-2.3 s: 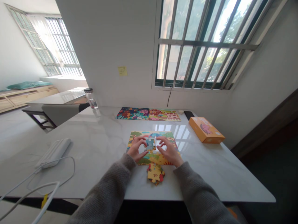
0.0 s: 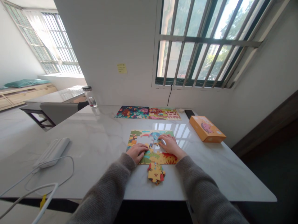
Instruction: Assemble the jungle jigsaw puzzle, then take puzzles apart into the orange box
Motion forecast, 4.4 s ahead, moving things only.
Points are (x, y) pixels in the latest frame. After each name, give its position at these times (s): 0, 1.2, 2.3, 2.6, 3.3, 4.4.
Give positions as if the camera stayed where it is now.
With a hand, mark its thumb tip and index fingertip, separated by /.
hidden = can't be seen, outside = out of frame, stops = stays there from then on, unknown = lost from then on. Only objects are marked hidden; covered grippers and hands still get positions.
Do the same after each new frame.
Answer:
blue and yellow puzzle piece: (157, 142) (157, 147) (156, 144) (158, 139) (158, 151) (158, 151)
left hand: (144, 152)/(149, 151) (144, 152)/(150, 151) (140, 148)/(144, 146) (142, 150)/(146, 149) (151, 162)/(151, 159) (154, 159)/(156, 144)
right hand: (160, 143)/(158, 140) (163, 151)/(159, 148) (162, 147)/(159, 141) (162, 143)/(160, 138) (163, 157)/(161, 150) (163, 149)/(160, 145)

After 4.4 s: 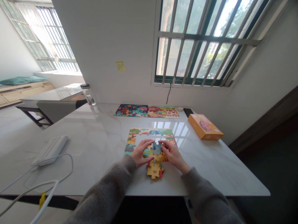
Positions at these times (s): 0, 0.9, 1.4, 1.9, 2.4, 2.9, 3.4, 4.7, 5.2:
blue and yellow puzzle piece: (157, 148) (167, 152) hidden hidden hidden hidden (167, 151) (184, 150) (185, 151)
yellow puzzle piece: (155, 170) (155, 169) (152, 148) (154, 152) (155, 147) (152, 150) (149, 150) (150, 149) (152, 149)
left hand: (153, 156)/(155, 142) (150, 172)/(151, 162) (148, 153)/(148, 145) (150, 157)/(155, 146) (150, 154)/(153, 145) (150, 154)/(152, 145) (146, 155)/(149, 147) (147, 153)/(149, 147) (149, 153)/(150, 147)
right hand: (162, 147)/(158, 143) (171, 147)/(166, 143) (155, 147)/(153, 136) (156, 147)/(154, 137) (158, 145)/(158, 133) (157, 150)/(156, 137) (169, 154)/(166, 146) (184, 143)/(180, 141) (155, 155)/(152, 145)

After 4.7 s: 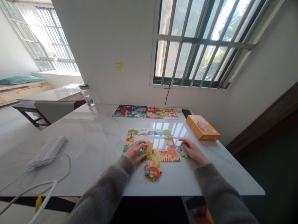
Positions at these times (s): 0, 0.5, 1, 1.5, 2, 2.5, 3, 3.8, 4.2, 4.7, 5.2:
yellow puzzle piece: (148, 149) (150, 150) (155, 146) stops
red lion puzzle piece: (153, 173) (153, 173) (153, 173) (153, 173) (153, 173) (153, 173) (154, 171) (154, 152) (151, 151) (154, 150) (162, 148)
left hand: (145, 154)/(147, 147) (147, 153)/(148, 147) (145, 152)/(149, 150) (146, 154)/(149, 151) (147, 155)/(152, 150) (148, 156)/(152, 149) (148, 155)/(152, 150) (151, 157)/(152, 144) (147, 156)/(149, 145) (148, 155)/(150, 143) (154, 147)/(157, 148)
right hand: (182, 144)/(178, 141) (154, 155)/(150, 145) (158, 149)/(155, 144) (158, 150)/(153, 147) (159, 149)/(153, 147) (159, 151)/(152, 148) (154, 181)/(154, 168) (155, 157)/(154, 146) (154, 159)/(153, 144) (158, 154)/(155, 146) (167, 150)/(165, 145)

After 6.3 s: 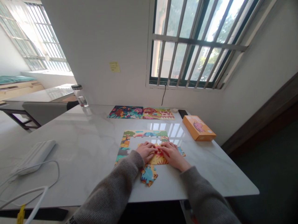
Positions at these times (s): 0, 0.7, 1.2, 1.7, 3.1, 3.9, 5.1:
blue elephant puzzle piece: (148, 175) (148, 175) (146, 150) (146, 148) (147, 143) (150, 143) (151, 138)
left hand: (154, 154)/(158, 151) (142, 181)/(146, 168) (141, 155)/(143, 149) (142, 152)/(144, 148) (144, 150)/(145, 144) (137, 144)/(140, 142) (138, 148)/(140, 146)
right hand: (163, 151)/(158, 148) (163, 151)/(159, 149) (162, 149)/(158, 146) (150, 142)/(148, 134) (152, 150)/(151, 142) (153, 149)/(152, 141) (156, 141)/(154, 137)

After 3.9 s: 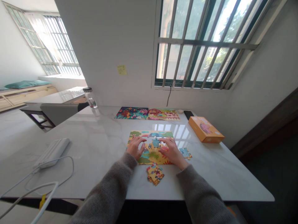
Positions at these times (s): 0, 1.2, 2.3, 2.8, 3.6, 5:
blue and yellow puzzle piece: (185, 153) (185, 153) (185, 153) (185, 153) (185, 150) (162, 146)
left hand: (144, 144)/(147, 141) (144, 148)/(146, 146) (152, 147)/(156, 144) (153, 148)/(157, 144) (153, 149)/(156, 146) (160, 149)/(158, 150)
right hand: (159, 150)/(158, 141) (161, 142)/(160, 138) (160, 142)/(157, 140) (160, 143)/(156, 142) (182, 148)/(180, 143) (162, 139)/(161, 138)

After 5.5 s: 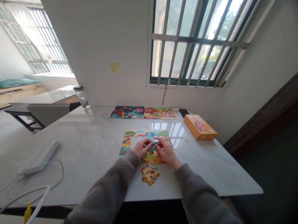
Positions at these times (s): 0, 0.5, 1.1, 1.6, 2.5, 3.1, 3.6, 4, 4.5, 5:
blue and yellow puzzle piece: (154, 146) (156, 145) (155, 140) (156, 141) (156, 140) (153, 143) (155, 146) (153, 142) (160, 139) (159, 140)
left hand: (152, 144)/(152, 144) (152, 150)/(154, 143) (151, 145)/(151, 139) (150, 148)/(151, 136) (148, 145)/(149, 137) (152, 143)/(148, 142) (152, 151)/(155, 142) (150, 148)/(151, 140) (148, 146)/(151, 142) (151, 142)/(154, 140)
right hand: (156, 145)/(154, 139) (159, 142)/(156, 139) (156, 146)/(157, 134) (159, 146)/(158, 138) (160, 144)/(158, 139) (156, 144)/(154, 138) (158, 142)/(154, 140) (157, 149)/(155, 138) (164, 143)/(162, 137) (163, 143)/(161, 138)

